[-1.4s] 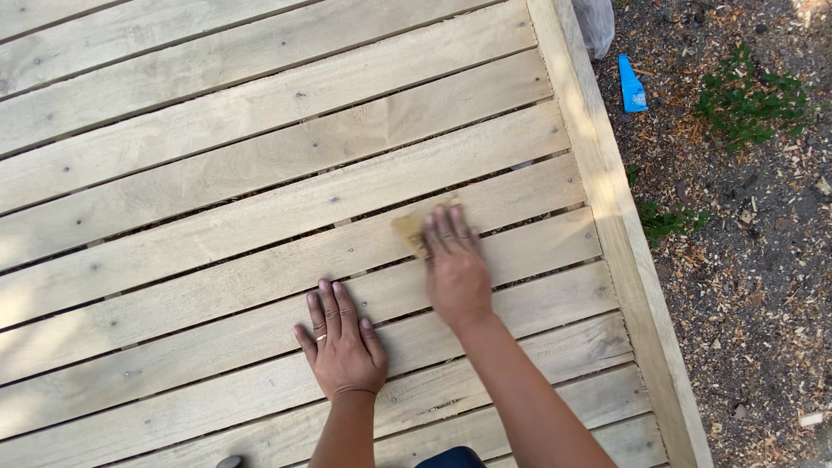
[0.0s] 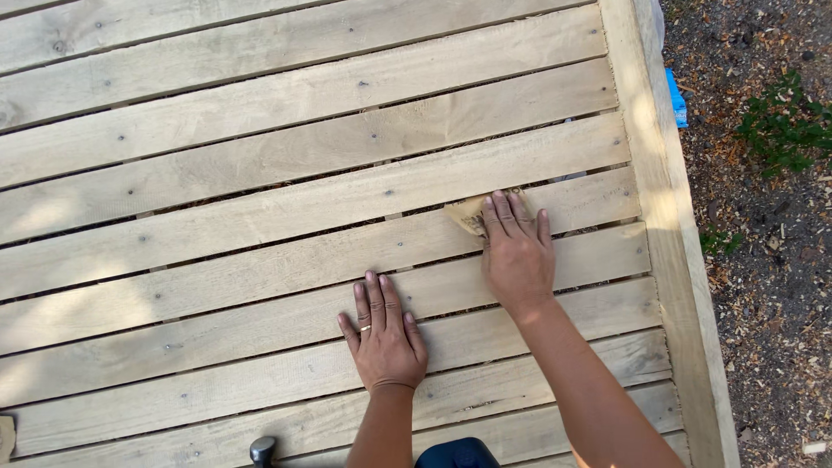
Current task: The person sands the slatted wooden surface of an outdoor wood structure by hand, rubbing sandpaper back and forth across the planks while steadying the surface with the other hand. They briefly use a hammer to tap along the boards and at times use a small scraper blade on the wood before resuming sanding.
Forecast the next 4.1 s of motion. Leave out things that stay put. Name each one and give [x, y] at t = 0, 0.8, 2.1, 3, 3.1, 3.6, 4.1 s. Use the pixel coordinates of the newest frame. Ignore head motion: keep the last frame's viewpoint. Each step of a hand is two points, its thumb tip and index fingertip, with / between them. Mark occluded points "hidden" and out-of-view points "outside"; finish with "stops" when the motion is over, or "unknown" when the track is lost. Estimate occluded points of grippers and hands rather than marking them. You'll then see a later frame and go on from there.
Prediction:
folded tan sandpaper piece: [481, 214] [491, 211] [414, 261] [426, 228] [412, 229] [256, 276] [384, 224]
left hand: [405, 314]/[382, 275] [404, 316]/[381, 278] [409, 311]/[380, 273] [414, 306]/[387, 269] [416, 302]/[389, 265] [271, 282]/[250, 289] [388, 244]/[378, 215]
right hand: [504, 234]/[502, 196] [507, 221]/[504, 200] [435, 286]/[425, 253] [442, 255]/[440, 216] [422, 255]/[415, 221] [437, 258]/[447, 243] [451, 264]/[471, 230]

